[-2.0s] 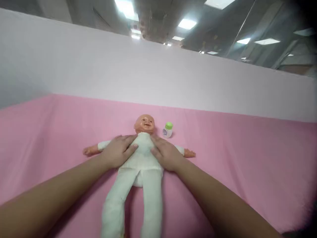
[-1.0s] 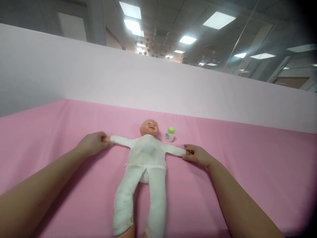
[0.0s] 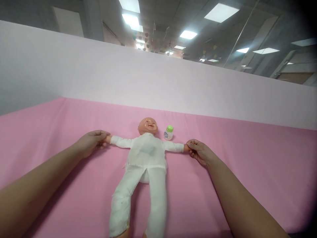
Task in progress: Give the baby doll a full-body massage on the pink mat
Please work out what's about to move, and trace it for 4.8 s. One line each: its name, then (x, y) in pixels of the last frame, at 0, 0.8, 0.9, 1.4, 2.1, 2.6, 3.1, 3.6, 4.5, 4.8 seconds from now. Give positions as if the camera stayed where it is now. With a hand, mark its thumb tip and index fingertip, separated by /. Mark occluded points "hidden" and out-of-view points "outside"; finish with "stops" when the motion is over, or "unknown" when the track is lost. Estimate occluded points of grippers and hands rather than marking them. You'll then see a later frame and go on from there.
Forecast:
right hand: (187, 143)/(189, 144) (186, 142)/(189, 146) (186, 141)/(188, 145) (185, 147)/(184, 144) (186, 143)/(184, 141) (182, 147)/(187, 149) (186, 141)/(183, 142) (184, 147)/(184, 145) (185, 145)/(184, 143) (186, 140)/(187, 147)

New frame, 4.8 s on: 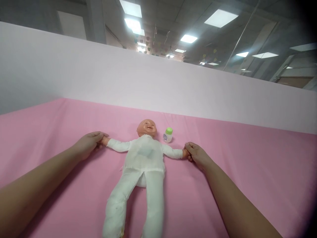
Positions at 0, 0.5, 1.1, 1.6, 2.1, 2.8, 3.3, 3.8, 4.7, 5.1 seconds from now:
left hand: (107, 135)/(108, 136) (108, 138)/(109, 134) (106, 136)/(107, 134) (119, 140)/(120, 143) (131, 158)/(138, 148) (117, 134)/(117, 136) (130, 157)/(138, 148) (131, 156)/(137, 146) (123, 141)/(121, 138) (127, 160)/(137, 152)
right hand: (185, 143)/(187, 150) (186, 146)/(184, 142) (185, 142)/(184, 147) (179, 143)/(179, 138) (166, 159)/(160, 151) (180, 143)/(180, 139) (167, 161)/(159, 154) (172, 149)/(171, 140) (180, 142)/(184, 135) (165, 162)/(157, 157)

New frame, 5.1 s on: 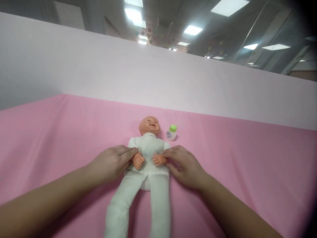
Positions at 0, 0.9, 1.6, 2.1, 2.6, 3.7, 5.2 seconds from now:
left hand: (129, 160)/(140, 152) (122, 136)/(120, 137) (132, 158)/(141, 148) (123, 140)/(124, 138) (127, 144)/(129, 137) (123, 139)/(121, 135) (132, 153)/(136, 145)
right hand: (170, 164)/(161, 158) (186, 140)/(190, 134) (167, 163)/(158, 157) (182, 144)/(184, 133) (182, 143)/(187, 134) (184, 141)/(188, 137) (174, 157)/(171, 147)

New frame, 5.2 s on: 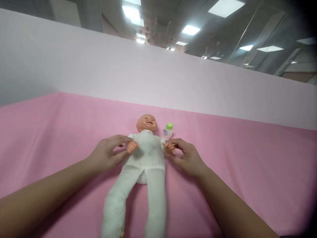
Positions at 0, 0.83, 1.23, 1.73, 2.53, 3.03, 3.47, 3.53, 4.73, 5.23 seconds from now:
left hand: (129, 150)/(133, 142) (106, 131)/(103, 127) (131, 177)/(147, 162) (134, 177)/(141, 156) (134, 195)/(147, 192) (131, 166)/(144, 161) (131, 155)/(140, 150) (131, 155)/(140, 150) (131, 186)/(149, 178) (134, 157)/(142, 151)
right hand: (169, 153)/(167, 144) (182, 139)/(185, 137) (182, 139)/(187, 134) (179, 138)/(189, 127) (183, 135)/(186, 130) (176, 139)/(176, 137) (176, 142)/(173, 139) (174, 143)/(172, 137) (175, 139)/(178, 128) (171, 141)/(172, 130)

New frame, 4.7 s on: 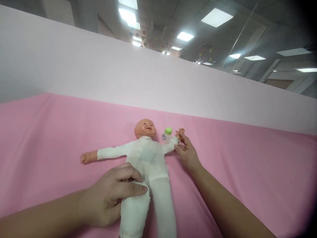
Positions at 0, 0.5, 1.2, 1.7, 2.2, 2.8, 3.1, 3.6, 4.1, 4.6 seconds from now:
left hand: (132, 200)/(152, 191) (134, 165)/(142, 159) (134, 181)/(147, 175) unknown
right hand: (175, 144)/(177, 133) (171, 147)/(172, 135) (178, 142)/(176, 138) (166, 151)/(160, 145) (171, 148)/(165, 140) (177, 144)/(172, 137) (158, 160)/(152, 150) (181, 140)/(176, 137) (172, 148)/(167, 139) (166, 152)/(162, 144)

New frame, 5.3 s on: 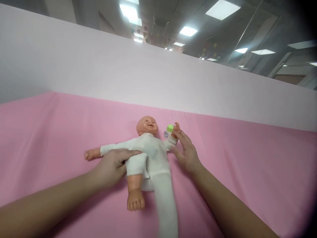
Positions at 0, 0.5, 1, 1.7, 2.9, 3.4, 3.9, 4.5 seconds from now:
baby doll in white outfit: (150, 165) (149, 165) (149, 165) (142, 159) (141, 158) (141, 157) (141, 160) (144, 158)
left hand: (133, 161)/(143, 156) (136, 165)/(142, 167) (131, 215)/(148, 213) (131, 151)/(123, 154) (128, 154)/(126, 129) (129, 152)/(137, 134) (118, 125)/(119, 129) (136, 142)/(139, 131)
right hand: (172, 146)/(173, 130) (162, 154)/(160, 140) (179, 144)/(181, 138) (155, 163)/(152, 142) (160, 154)/(153, 143) (156, 151)/(152, 141) (141, 219)/(136, 204) (163, 156)/(161, 146)

